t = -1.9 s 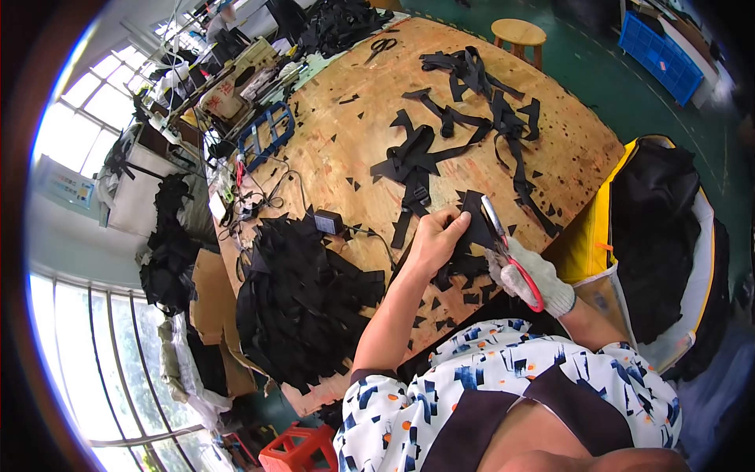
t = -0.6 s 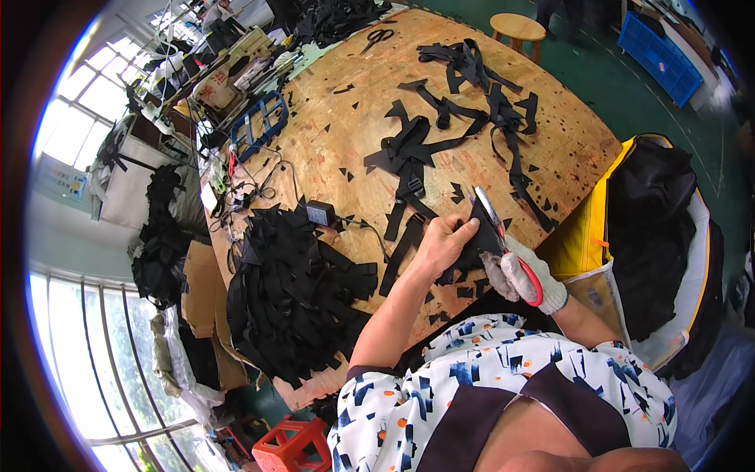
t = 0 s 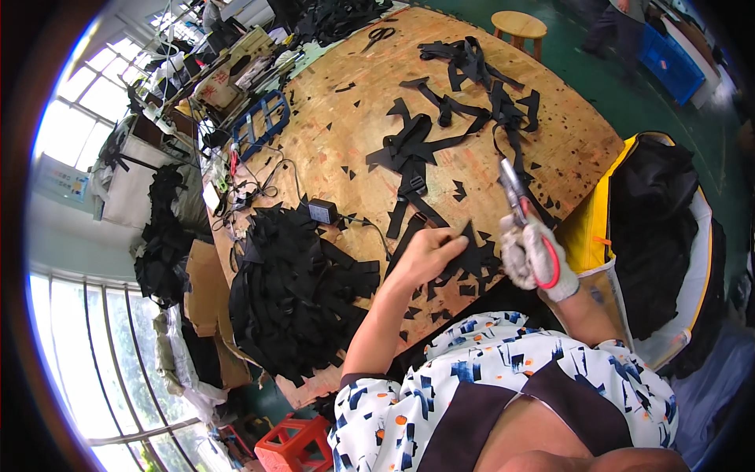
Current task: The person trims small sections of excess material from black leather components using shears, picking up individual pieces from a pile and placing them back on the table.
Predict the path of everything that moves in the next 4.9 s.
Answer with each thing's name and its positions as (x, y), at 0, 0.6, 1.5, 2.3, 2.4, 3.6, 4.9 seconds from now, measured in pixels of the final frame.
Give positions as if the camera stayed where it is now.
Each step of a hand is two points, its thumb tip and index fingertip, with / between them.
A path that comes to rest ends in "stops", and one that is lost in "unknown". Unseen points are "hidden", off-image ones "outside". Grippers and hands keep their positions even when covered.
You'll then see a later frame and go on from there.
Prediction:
red-handled shears: (526, 222) (534, 225) (535, 228) (534, 223) (534, 222) (511, 236) (506, 239)
black strap with triangular tab: (464, 254) (284, 234) hidden hidden hidden hidden hidden
black strap with triangular tab: (444, 143) (444, 143) (427, 143) (442, 203) (445, 203) (478, 228) (476, 234)
left hand: (462, 240)/(459, 247) (226, 207)/(227, 188) (413, 140)/(402, 145) (436, 189)/(420, 150) (438, 189)/(419, 146) (478, 199)/(472, 203) (477, 210)/(473, 213)
right hand: (531, 223)/(507, 223) (534, 229)/(518, 230) (527, 238)/(522, 231) (526, 241)/(516, 223) (526, 242)/(516, 223) (508, 249)/(500, 227) (513, 247)/(496, 232)

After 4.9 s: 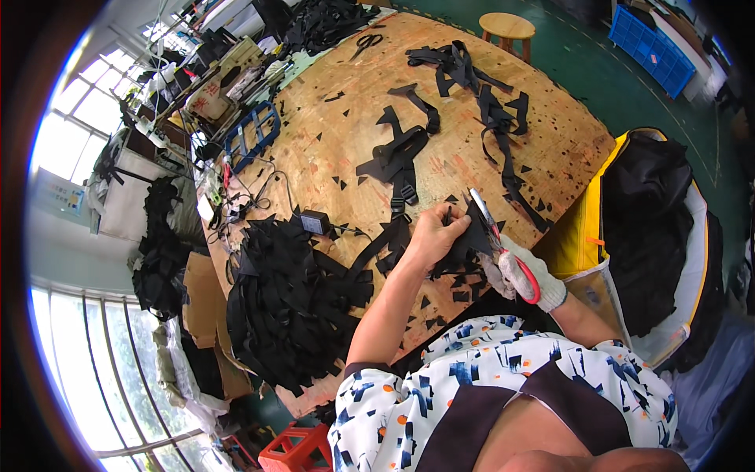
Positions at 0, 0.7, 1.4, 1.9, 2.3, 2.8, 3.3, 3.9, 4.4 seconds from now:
red-handled shears: (498, 244) (527, 227) (524, 229) (521, 232) (516, 233) (507, 237) (498, 247) stops
black strap with triangular tab: (467, 241) (385, 245) hidden hidden hidden hidden hidden hidden hidden
black strap with triangular tab: (390, 171) (390, 171) (393, 169) (390, 165) (363, 215) (448, 222) (465, 238) (465, 242) (468, 247)
left hand: (468, 216)/(464, 220) (325, 210)/(331, 202) (376, 162)/(370, 162) (372, 171)/(361, 166) (346, 178)/(350, 159) (445, 203)/(446, 213) (462, 217)/(461, 222) (465, 217)/(466, 225) (469, 224)/(469, 235)
right hand: (505, 252)/(488, 237) (532, 233)/(510, 230) (523, 235)/(510, 232) (517, 240)/(509, 234) (511, 243)/(503, 237) (512, 254)/(491, 229) (497, 263)/(488, 237) (497, 261)/(488, 241) (498, 260)/(487, 251)

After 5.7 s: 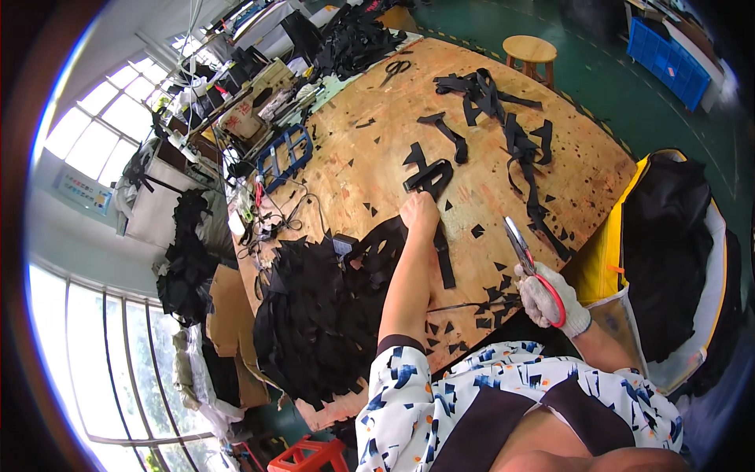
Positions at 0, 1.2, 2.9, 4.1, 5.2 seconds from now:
red-handled shears: (528, 267) (526, 266) (532, 262) (542, 256) (524, 270)
black strap with triangular tab: (429, 179) (484, 245) (414, 267) hidden hidden
black strap with triangular tab: (418, 157) (418, 157) (418, 157) (427, 217) (491, 263)
left hand: (429, 201)/(426, 199) (482, 227)/(480, 230) (394, 239)/(391, 224) (420, 169)/(417, 169) (492, 240)/(490, 246)
right hand: (527, 275)/(520, 271) (525, 282)/(515, 256) (540, 269)/(519, 262) (540, 264)/(531, 265) (527, 286)/(517, 254)

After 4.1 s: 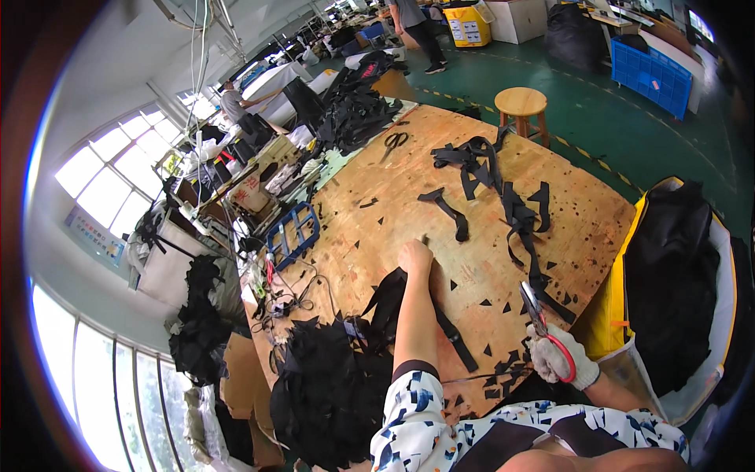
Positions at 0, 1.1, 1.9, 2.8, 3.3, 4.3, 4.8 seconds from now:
red-handled shears: (543, 328) (525, 345) (525, 342) (537, 329) (530, 330) (607, 309) (625, 320)
black strap with triangular tab: (432, 295) (493, 340) (494, 346) (405, 309) (216, 382) hidden hidden
black strap with triangular tab: (521, 224) (521, 224) (521, 224) (521, 224) (521, 224) (521, 224) (533, 239)
left hand: (421, 247)/(418, 248) (492, 323)/(491, 327) (495, 329)/(495, 339) (385, 293)/(384, 294) (150, 339)/(139, 303) (354, 288)/(343, 277) (542, 230)/(532, 204)
right hand: (540, 337)/(533, 336) (527, 363)/(518, 329) (525, 340)/(514, 347) (542, 339)/(523, 330) (533, 339)/(512, 332) (619, 310)/(587, 306) (625, 332)/(604, 327)

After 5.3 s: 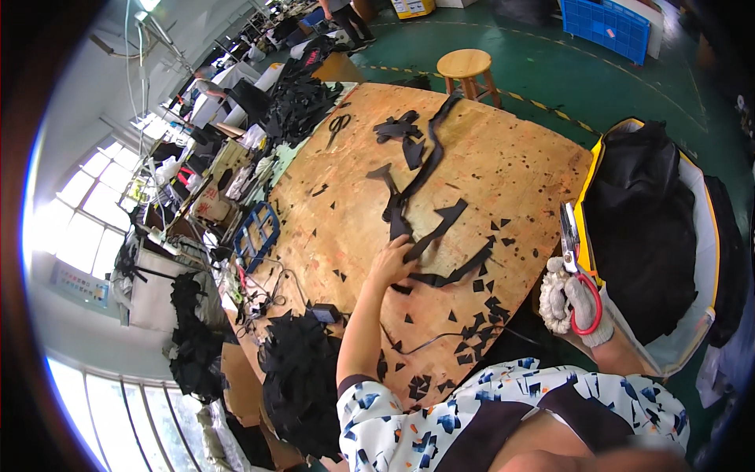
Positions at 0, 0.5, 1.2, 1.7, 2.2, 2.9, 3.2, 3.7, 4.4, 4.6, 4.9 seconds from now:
red-handled shears: (573, 265) (565, 225) (562, 182) (559, 200) (558, 265) (570, 295) (554, 294) (549, 297) (544, 298) (533, 304) (521, 311)
black strap with triangular tab: (413, 254) (410, 272) (410, 272) (410, 272) (410, 272) (391, 290) (386, 315) (393, 319) stops
black strap with triangular tab: (402, 133) (402, 133) (400, 145) (432, 222) (423, 257) stops
long black leather strip: (427, 168) (444, 174) (444, 174) (444, 174) (444, 174) (341, 269) (265, 270) (241, 281) (297, 403) (336, 427) (380, 404)
left hand: (415, 260)/(415, 243) (411, 186)/(390, 163) (411, 147)/(402, 134) (431, 220)/(436, 217) (428, 268)/(429, 248) (263, 253)/(276, 249) (163, 261)/(170, 244) (139, 280)/(144, 265) (239, 395)/(242, 387) (283, 415)/(281, 406) (361, 416)/(348, 400)
right hand: (574, 282)/(557, 269) (569, 235)/(540, 226) (559, 193)/(545, 181) (557, 208)/(537, 206) (557, 280)/(533, 259) (566, 312)/(542, 288) (551, 314)/(528, 286) (546, 317)/(518, 292) (540, 315)/(512, 296) (532, 319)/(504, 298) (521, 329)/(495, 311)

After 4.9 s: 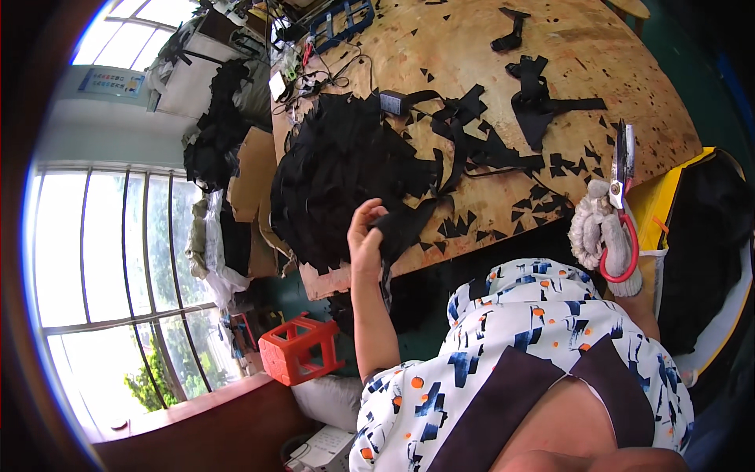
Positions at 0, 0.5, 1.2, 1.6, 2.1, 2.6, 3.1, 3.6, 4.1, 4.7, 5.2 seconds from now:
red-handled shears: (618, 198) (586, 182) (581, 185) (583, 191) (588, 192) (600, 196) (606, 200) (585, 188) (602, 199) (569, 182) (553, 157)
long black leather strip: (403, 224) (439, 235) (458, 227) (454, 228) (453, 223) (447, 214) (450, 218) (404, 211) (348, 142) outside (663, 275)
left hand: (382, 224)/(378, 199) (432, 213)/(429, 189) (454, 200)/(453, 177) (446, 200)/(445, 181) (450, 196)/(448, 180) (448, 184)/(444, 158) (449, 181)/(443, 171) (408, 176)/(418, 160) (348, 115)/(354, 96) unknown
right hand: (612, 214)/(591, 183) (580, 201)/(559, 175) (572, 204)/(558, 177) (578, 208)/(563, 181) (581, 212)/(567, 182) (589, 212)/(577, 184) (594, 211)/(582, 192) (584, 189)/(579, 196) (587, 204)/(577, 188) (561, 186)/(560, 190) (555, 190)/(542, 199)

